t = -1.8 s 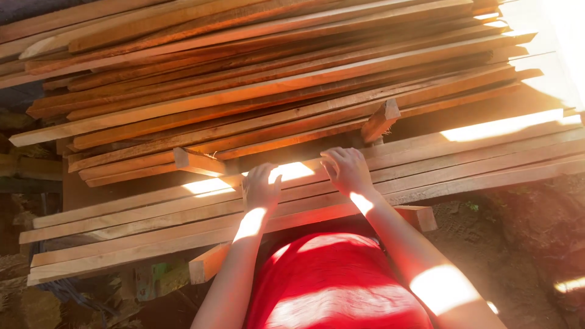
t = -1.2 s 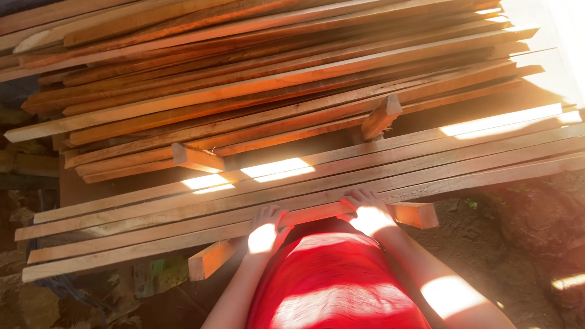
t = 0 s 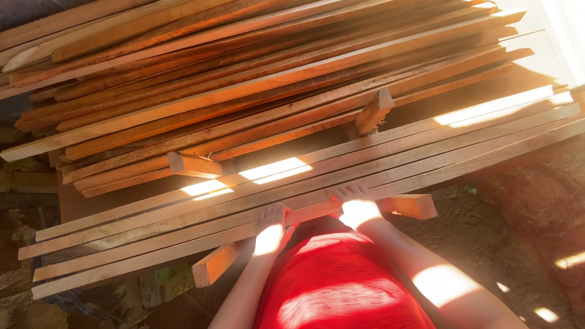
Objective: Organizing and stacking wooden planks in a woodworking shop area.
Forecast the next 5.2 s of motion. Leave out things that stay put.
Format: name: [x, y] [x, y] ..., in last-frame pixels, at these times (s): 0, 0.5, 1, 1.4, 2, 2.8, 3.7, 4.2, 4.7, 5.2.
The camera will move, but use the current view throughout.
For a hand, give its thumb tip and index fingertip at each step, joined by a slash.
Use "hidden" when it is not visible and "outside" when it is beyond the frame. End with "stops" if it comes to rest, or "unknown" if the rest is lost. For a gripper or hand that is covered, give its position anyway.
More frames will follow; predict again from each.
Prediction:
pale wooden plank with small knots: [297, 162] [297, 162] [297, 162] [297, 162] [297, 162] [299, 165] [303, 198] stops
left hand: [297, 223]/[288, 212] [300, 224]/[290, 206] [300, 227]/[295, 209] [307, 223]/[303, 208] [307, 221]/[304, 207] [308, 224]/[305, 209] [301, 217]/[282, 190] [301, 217]/[287, 195] [302, 219]/[287, 194] [312, 223]/[283, 197]
right hand: [334, 216]/[335, 198] [331, 214]/[333, 203] [325, 218]/[323, 202] [301, 189]/[309, 164] [294, 190]/[306, 161] [296, 171]/[299, 158] [308, 204]/[307, 189] [312, 203]/[313, 190] [310, 206]/[309, 191] [301, 196]/[303, 177]

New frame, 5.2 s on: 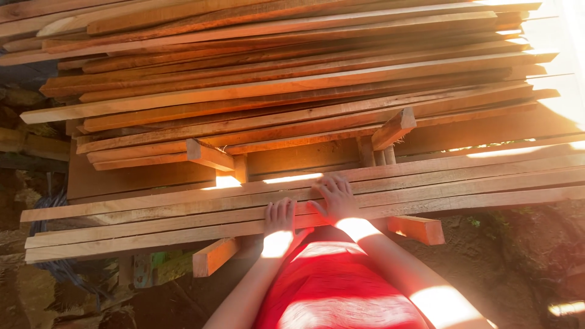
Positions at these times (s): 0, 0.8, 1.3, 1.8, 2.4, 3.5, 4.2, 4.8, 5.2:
long pinkish wooden plank: [256, 31] [256, 31] [256, 31] [256, 31] [256, 31] [283, 17] [291, 55] [302, 154] [306, 183]
left hand: [316, 233]/[292, 201] [317, 222]/[294, 199] [316, 222]/[294, 199] [316, 222]/[297, 198] [281, 51]/[269, 44] [251, 43]/[238, 11] [257, 64]/[251, 51] [299, 162]/[289, 150] [304, 197]/[297, 181]
right hand: [310, 203]/[315, 185] [296, 186]/[320, 175] [289, 189]/[313, 181] [290, 185]/[310, 174] [297, 33]/[304, 26] [304, 30]/outside [336, 56]/[346, 39] [336, 161]/[337, 144] [322, 194]/[330, 180]

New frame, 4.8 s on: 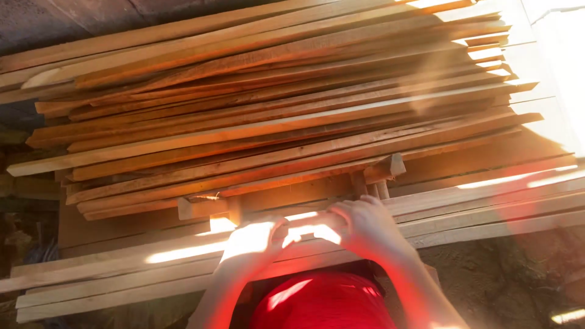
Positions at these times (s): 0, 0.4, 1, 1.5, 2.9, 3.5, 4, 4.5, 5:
long pinkish wooden plank: [297, 224] [303, 235] [306, 242] stops
left hand: [295, 239]/[284, 222] [302, 253]/[294, 236] [299, 261]/[288, 240] [303, 264]/[290, 239] [300, 266]/[283, 226] [299, 268]/[282, 220] [299, 268]/[282, 218] [309, 280]/[289, 224] [314, 274]/[299, 237]
right hand: [332, 232]/[331, 211] [320, 250]/[327, 233] [320, 248]/[326, 233] [318, 250]/[328, 234] [313, 248]/[320, 232] [309, 253]/[317, 239] [309, 251]/[311, 236] [305, 244]/[313, 224] [295, 230]/[318, 224]

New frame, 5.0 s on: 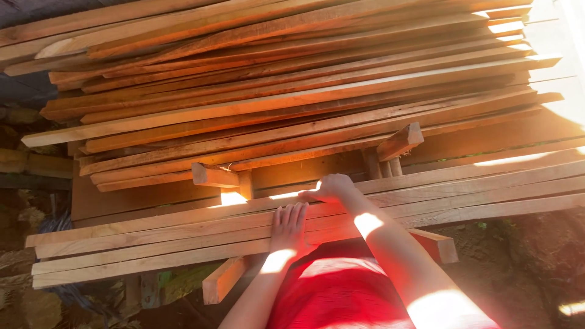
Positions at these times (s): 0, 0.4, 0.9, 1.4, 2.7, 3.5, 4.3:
long cream wooden plank: [292, 100] [292, 100] [295, 97] [295, 111] [301, 106] [315, 200] [315, 200]
left hand: [318, 241]/[305, 203] [318, 214]/[301, 192] [270, 126]/[258, 97] [267, 123]/[257, 106] [270, 113]/[265, 102] [306, 211]/[295, 195] [304, 221]/[293, 196]
right hand: [301, 196]/[324, 194] [300, 184]/[308, 179] [320, 115]/[330, 85] [323, 114]/[331, 93] [328, 112]/[336, 87] [341, 205]/[345, 188] [329, 208]/[337, 192]

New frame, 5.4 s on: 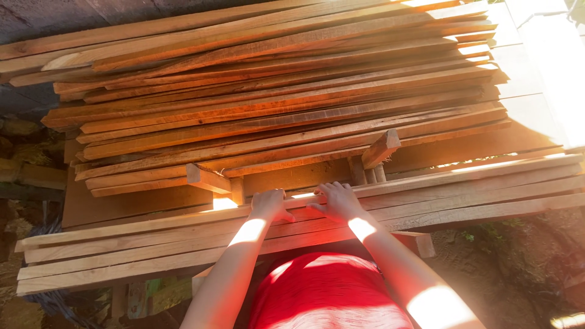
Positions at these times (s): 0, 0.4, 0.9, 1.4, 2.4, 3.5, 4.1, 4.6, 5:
long pinkish wooden plank: [306, 215] [306, 215] [306, 215] [306, 215] [306, 215] [306, 215] [300, 217] [298, 185] [301, 186]
long cream wooden plank: [303, 200] [304, 198] [302, 198] [303, 201] [303, 195] [300, 237] [300, 237] [300, 231] [300, 232]
left hand: [292, 222]/[282, 198] [294, 222]/[284, 196] [298, 220]/[285, 194] [311, 250]/[294, 199] [304, 207]/[290, 189] [303, 251]/[292, 244] [293, 226]/[281, 214] [309, 248]/[299, 224] [301, 247]/[298, 228]
right hand: [310, 208]/[319, 194] [310, 205]/[317, 190] [310, 203]/[316, 188] [305, 191]/[321, 193] [306, 190]/[315, 183] [321, 252]/[322, 233] [319, 221]/[325, 203] [311, 187]/[312, 180] [318, 235]/[319, 214]

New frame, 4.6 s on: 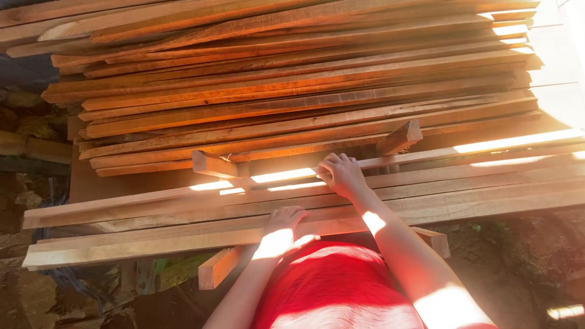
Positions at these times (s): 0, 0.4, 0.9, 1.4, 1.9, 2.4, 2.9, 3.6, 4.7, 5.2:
long cream wooden plank: [306, 220] [307, 221] [304, 195] [308, 204] stops
left hand: [316, 239]/[306, 213] [307, 237]/[305, 218] [297, 203]/[293, 188] [301, 219]/[292, 198] [305, 223]/[289, 204] [303, 223]/[289, 197] [301, 220]/[288, 196] [301, 220]/[290, 199] [303, 234]/[289, 196] [309, 238]/[288, 195]
right hand: [320, 176]/[322, 169] [326, 226]/[328, 205] [322, 201]/[325, 184] [320, 211]/[325, 194] [320, 214]/[330, 198] [319, 209]/[322, 196] [316, 209]/[324, 193] [316, 211]/[319, 197] [311, 204]/[323, 181] [305, 199]/[319, 179]

